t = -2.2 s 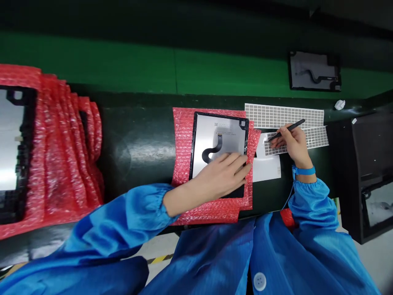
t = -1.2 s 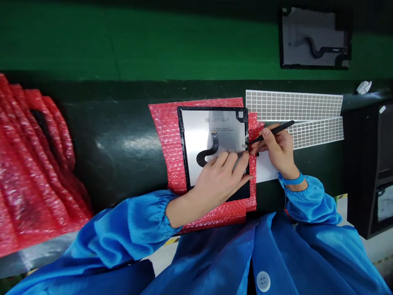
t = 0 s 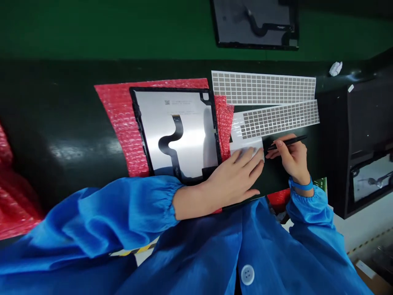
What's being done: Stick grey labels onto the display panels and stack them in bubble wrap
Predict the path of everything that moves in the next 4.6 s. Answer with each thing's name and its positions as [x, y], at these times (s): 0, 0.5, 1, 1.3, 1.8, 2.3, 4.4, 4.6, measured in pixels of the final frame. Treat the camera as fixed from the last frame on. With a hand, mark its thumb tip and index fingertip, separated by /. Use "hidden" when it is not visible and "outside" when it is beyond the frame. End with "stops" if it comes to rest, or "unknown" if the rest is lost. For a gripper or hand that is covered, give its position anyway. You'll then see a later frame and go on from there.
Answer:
black tweezers: [286, 143] [284, 141] [285, 127] [181, 103] [167, 100] [166, 99] [195, 155] [209, 138]
display panel with flex cable: [256, 20] [256, 20] [256, 20] [256, 20] [256, 20] [256, 20] [120, 4] outside
left hand: [258, 189]/[260, 159] [257, 189]/[259, 160] [242, 194]/[228, 176] [205, 182]/[196, 145] [203, 183]/[196, 151] [198, 182]/[193, 153] [73, 17]/outside outside
right hand: [276, 142]/[275, 144] [272, 141]/[272, 144] [276, 120]/[272, 129] [152, 94]/[176, 110] [143, 96]/[163, 108] [140, 96]/[162, 109] [184, 159]/[180, 158] [198, 143]/[198, 146]

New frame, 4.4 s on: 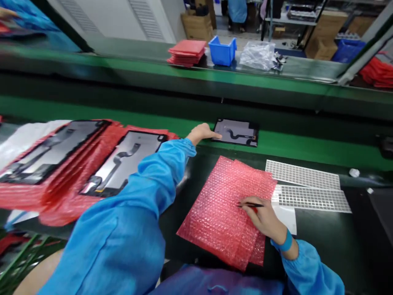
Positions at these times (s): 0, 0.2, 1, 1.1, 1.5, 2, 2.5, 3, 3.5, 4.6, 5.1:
black tweezers: [251, 205] [261, 196] [306, 186] [302, 188] [299, 189] [300, 187] [277, 180] [276, 180] [281, 180] [318, 220] [318, 219]
display panel with flex cable: [236, 133] [233, 130] [237, 198] [238, 198] [241, 189] stops
left hand: [222, 137]/[211, 132] [222, 134]/[214, 128] [240, 165]/[239, 163] [237, 166]/[237, 160] [276, 235]/[281, 217] [273, 229]/[277, 213] [259, 216]/[257, 197] [257, 216]/[258, 197] [259, 217]/[258, 191] [288, 261]/[287, 229] [289, 263]/[290, 228]
right hand: [245, 205]/[241, 204] [255, 198]/[252, 199] [299, 182]/[297, 185] [295, 184]/[294, 188] [292, 185]/[290, 190] [294, 184]/[293, 189] [271, 177]/[270, 182] [269, 177]/[269, 183] [276, 175]/[274, 181] [306, 216]/[303, 218] [311, 215]/[308, 219]

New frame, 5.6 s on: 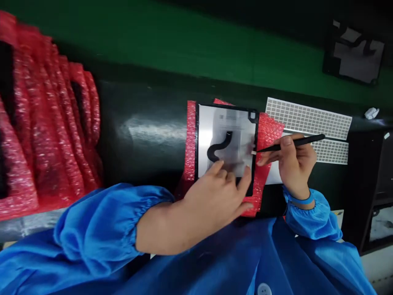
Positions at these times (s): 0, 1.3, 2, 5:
black tweezers: [291, 143] [227, 121] [292, 142] [293, 143]
display panel with flex cable: [354, 54] [354, 54] [354, 54] [276, 1]
left hand: [250, 202]/[246, 170] [230, 184]/[223, 169] [194, 147]/[190, 148] outside
right hand: [284, 136]/[277, 144] [209, 118]/[215, 124] [286, 134]/[280, 141] [301, 139]/[281, 138]

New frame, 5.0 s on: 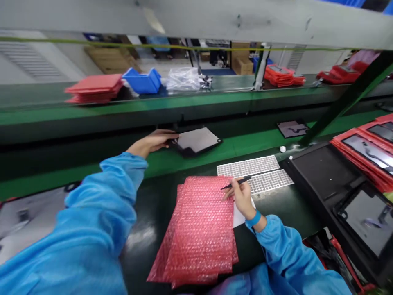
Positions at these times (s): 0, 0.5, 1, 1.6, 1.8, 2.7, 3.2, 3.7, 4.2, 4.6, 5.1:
black tweezers: [236, 183] [256, 174] [251, 176] [238, 166] [238, 166] [256, 181] [247, 182] [248, 178] [228, 187] stops
display panel with flex cable: [196, 140] [199, 205] [207, 221] [195, 209] stops
left hand: [174, 125]/[177, 124] [179, 229]/[176, 215] [192, 252]/[180, 241] [234, 224]/[233, 201] [231, 213]/[228, 193] [244, 227]/[240, 199] [241, 225]/[237, 199] [239, 226]/[235, 205] [219, 225]/[218, 210] [218, 225]/[219, 210] [220, 227]/[220, 206]
right hand: [233, 179]/[232, 183] [250, 171]/[251, 174] [244, 175]/[247, 178] [233, 162]/[237, 166] [232, 163]/[236, 167] [249, 182]/[250, 186] [240, 183]/[242, 186] [242, 177]/[245, 182] [220, 187]/[225, 191] stops

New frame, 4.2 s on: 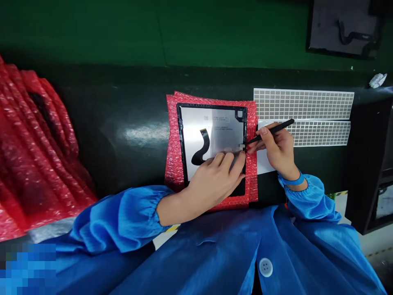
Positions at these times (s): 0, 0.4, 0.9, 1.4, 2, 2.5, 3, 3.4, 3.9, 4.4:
black tweezers: [270, 131] [270, 133] [269, 133] [315, 149] [311, 158] [311, 155] [321, 150] [224, 123] [213, 123] [213, 122]
left hand: [240, 170]/[241, 153] [240, 170]/[242, 153] [240, 171]/[242, 146] [254, 179]/[247, 154] [271, 197]/[275, 169] [270, 197]/[275, 169] [271, 202]/[268, 179] [224, 181]/[217, 149] [223, 181]/[218, 154] [220, 182]/[217, 157]
right hand: [260, 127]/[258, 133] [260, 128]/[258, 134] [259, 129]/[257, 135] [307, 142]/[299, 146] [300, 156]/[295, 157] [300, 154]/[296, 155] [314, 143]/[305, 150] [201, 119]/[214, 125] [192, 120]/[202, 125] [192, 119]/[201, 126]

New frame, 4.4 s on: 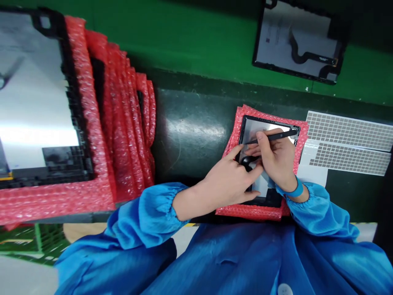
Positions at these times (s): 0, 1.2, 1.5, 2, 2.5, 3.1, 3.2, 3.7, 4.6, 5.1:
black tweezers: [271, 137] [329, 154] [323, 154] [315, 153] [354, 158] [372, 159] [354, 158] [334, 155] [318, 159] [314, 159]
display panel with flex cable: [266, 161] [9, 87] outside outside outside outside outside outside hidden hidden
display panel with flex cable: [300, 41] [300, 41] [300, 41] [300, 41] [230, 33] [237, 163] [245, 160] [265, 161] stops
red bubble wrap bag: [263, 166] [22, 105] outside [25, 125] [25, 125] [25, 125] [25, 125] [25, 125] hidden hidden
right hand: [256, 132]/[255, 137] [330, 148]/[317, 148] [321, 150]/[307, 147] [314, 148]/[301, 147] [358, 153]/[336, 151] [373, 155]/[348, 152] [353, 155]/[335, 153] [329, 153]/[318, 153] [317, 154]/[303, 157] [309, 155]/[299, 157]

